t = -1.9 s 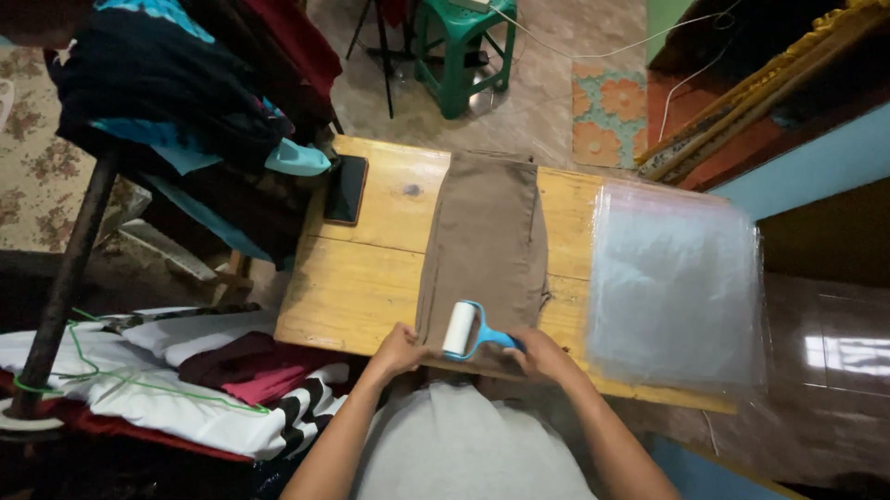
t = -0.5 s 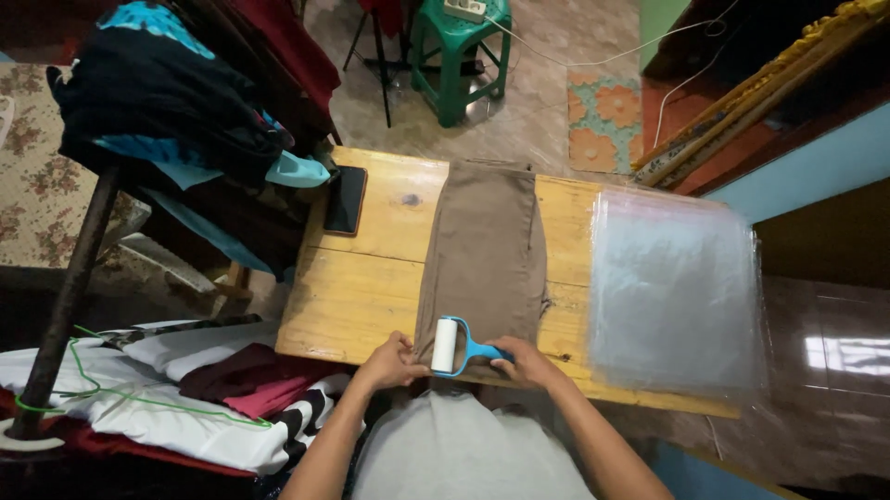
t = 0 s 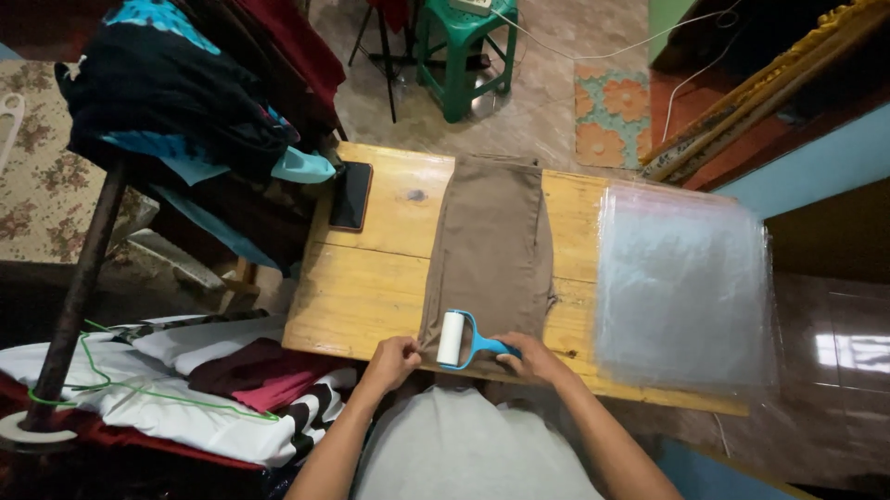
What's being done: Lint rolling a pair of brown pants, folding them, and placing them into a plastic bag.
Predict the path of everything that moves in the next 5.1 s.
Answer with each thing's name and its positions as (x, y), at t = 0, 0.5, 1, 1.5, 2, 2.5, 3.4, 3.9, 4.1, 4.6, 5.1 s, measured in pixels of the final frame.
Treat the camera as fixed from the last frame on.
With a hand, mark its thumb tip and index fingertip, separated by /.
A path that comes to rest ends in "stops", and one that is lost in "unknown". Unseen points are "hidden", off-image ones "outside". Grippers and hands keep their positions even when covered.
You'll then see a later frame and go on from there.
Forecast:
blue and white lint roller: (467, 340) (473, 343) (455, 352) (530, 362) (508, 321) (511, 296) (497, 270) (489, 181) (485, 200) (465, 195) (467, 244)
left hand: (417, 359)/(420, 355) (429, 359)/(421, 352) (423, 354)/(420, 353) (430, 350)/(425, 341) (474, 366)/(458, 361) (479, 353)/(493, 317) (477, 345)/(491, 313) (474, 351)/(489, 320) (465, 332)/(482, 323) (462, 341)/(480, 322) (434, 329)/(423, 317)
right hand: (493, 355)/(487, 337) (497, 358)/(494, 340) (479, 371)/(489, 359) (563, 385)/(561, 374) (501, 357)/(514, 366) (503, 338)/(511, 302) (489, 313)/(498, 278) (486, 218)/(495, 186) (477, 237)/(488, 207) (461, 240)/(463, 202) (462, 288)/(469, 255)

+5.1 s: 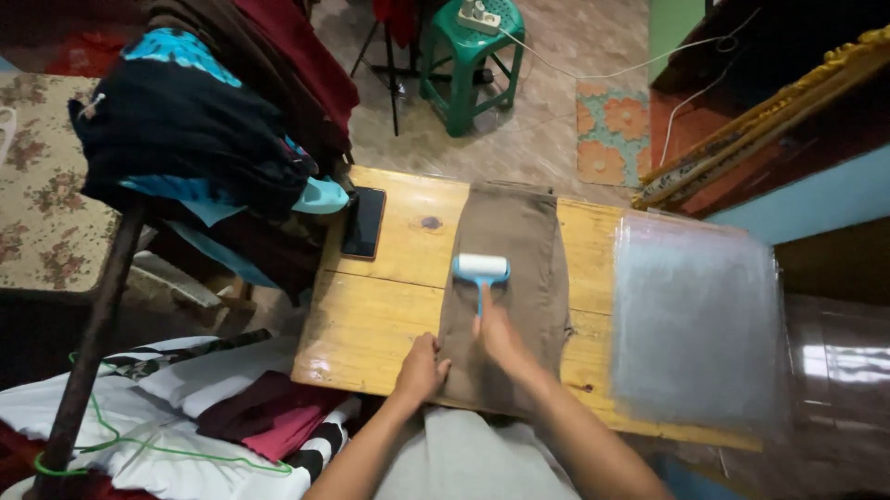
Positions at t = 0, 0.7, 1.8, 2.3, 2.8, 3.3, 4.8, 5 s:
blue and white lint roller: (483, 275) (467, 268) (485, 225) (485, 383) (497, 258) (495, 323) (540, 220) (540, 216)
left hand: (448, 363)/(437, 349) (445, 373)/(438, 373) (441, 372)/(436, 374) (446, 367)/(432, 367) (445, 370)/(436, 356) (485, 398)/(479, 393) stops
right hand: (478, 320)/(485, 287) (461, 307)/(468, 275) (479, 260)/(486, 230) (486, 432)/(490, 389) (489, 296)/(499, 262) (485, 366)/(495, 332) (532, 255)/(537, 228) (533, 252)/(540, 225)

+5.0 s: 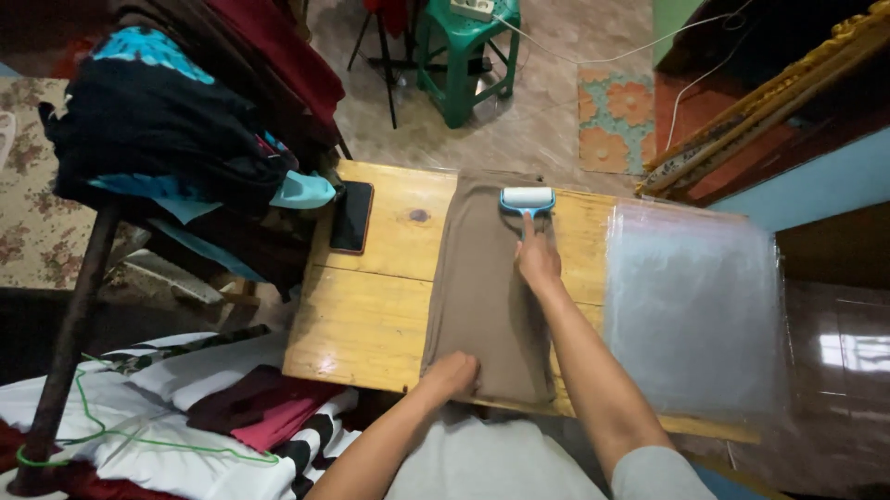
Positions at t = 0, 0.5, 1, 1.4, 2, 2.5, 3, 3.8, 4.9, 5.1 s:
blue and white lint roller: (527, 206) (507, 255) (503, 211) (457, 289) (469, 219) (452, 340) (507, 377) (530, 313) (630, 284) (631, 287)
left hand: (472, 384)/(468, 382) (473, 382)/(470, 381) (465, 374)/(462, 374) (447, 356)/(446, 346) (445, 351)/(441, 345) (428, 364)/(419, 359) (420, 370)/(414, 363) (483, 393)/(476, 387) (426, 380)/(440, 367) (431, 376)/(439, 368)
right hand: (521, 243)/(527, 215) (508, 291)/(510, 264) (495, 242)/(504, 216) (452, 335)/(459, 304) (465, 257)/(470, 229) (477, 386)/(464, 349) (547, 398)/(524, 379) (518, 353)/(527, 325) (579, 319)/(596, 296) (498, 400)/(507, 363)

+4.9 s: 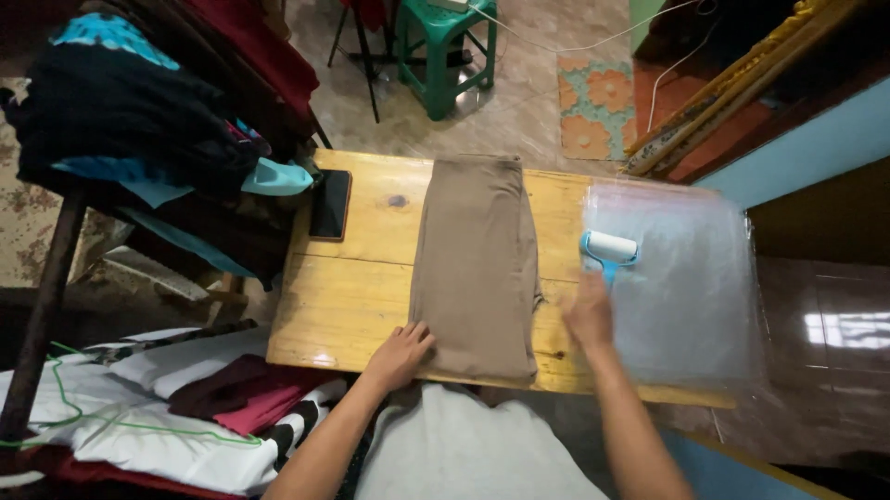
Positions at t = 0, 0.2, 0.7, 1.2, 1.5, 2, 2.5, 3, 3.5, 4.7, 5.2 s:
blue and white lint roller: (609, 258) (609, 262) (609, 262) (609, 262) (609, 262) (609, 262) (609, 262) (609, 262) (609, 262) (451, 289) (507, 283)
left hand: (413, 361)/(426, 348) (417, 357)/(425, 348) (427, 354)/(426, 349) (430, 273)/(416, 280) (423, 228)/(422, 233) (428, 202)/(423, 190) (472, 235)/(462, 203) (473, 243)/(462, 205) (441, 277)/(427, 246) (412, 287)/(411, 288) (414, 289)/(413, 290)
right hand: (561, 295)/(576, 272) (484, 377)/(492, 341) (524, 370)/(526, 352) (539, 269)/(552, 258) (543, 234)/(553, 218) (529, 219)/(535, 201) (489, 229)/(501, 201) (488, 235)/(500, 204) (517, 286)/(523, 258) (479, 290)/(470, 277) (530, 293)/(528, 276)

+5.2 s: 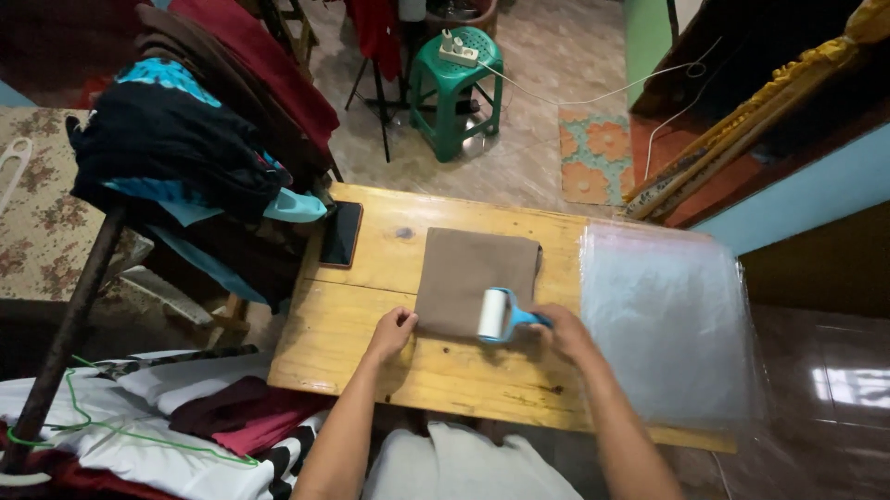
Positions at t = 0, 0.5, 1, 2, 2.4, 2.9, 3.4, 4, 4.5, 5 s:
blue and white lint roller: (508, 315) (492, 307) (481, 289) (455, 270) (513, 266) (474, 254) (510, 267) (462, 246) (518, 266) (513, 315)
left hand: (417, 318)/(416, 319) (418, 320)/(417, 324) (425, 317)/(418, 322) (425, 294)/(420, 300) (426, 297)/(419, 302) (426, 295)/(419, 300) (426, 293)/(421, 298) (426, 292)/(421, 298) (426, 292)/(421, 298) (423, 296)/(416, 307)
right hand: (530, 326)/(527, 310) (518, 316)/(510, 300) (502, 303)/(500, 288) (477, 279)/(475, 267) (533, 277)/(531, 261) (492, 270)/(491, 256) (530, 286)/(530, 271) (482, 262)/(482, 249) (530, 290)/(536, 275) (503, 367)/(513, 325)

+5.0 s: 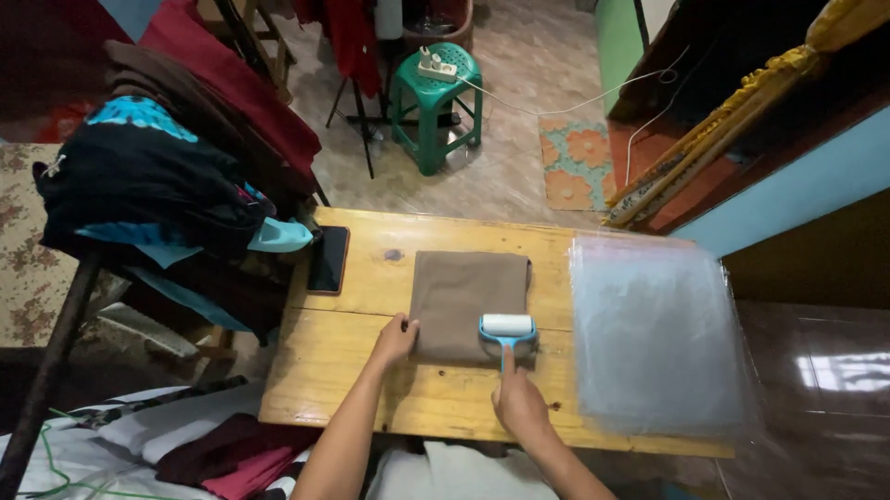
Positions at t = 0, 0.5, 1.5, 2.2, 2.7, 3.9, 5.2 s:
blue and white lint roller: (508, 336) (515, 265) (451, 269) (427, 277) (433, 316) (461, 308) (478, 351)
left hand: (416, 320)/(409, 332) (420, 333)/(413, 342) (417, 335)/(415, 341) (418, 345)/(414, 347) stops
right hand: (500, 389)/(508, 345) (515, 305)/(520, 272) (455, 315)/(456, 278) (431, 321)/(431, 288) (434, 363)/(436, 324) (509, 325)/(489, 297) (516, 352)/(504, 333)

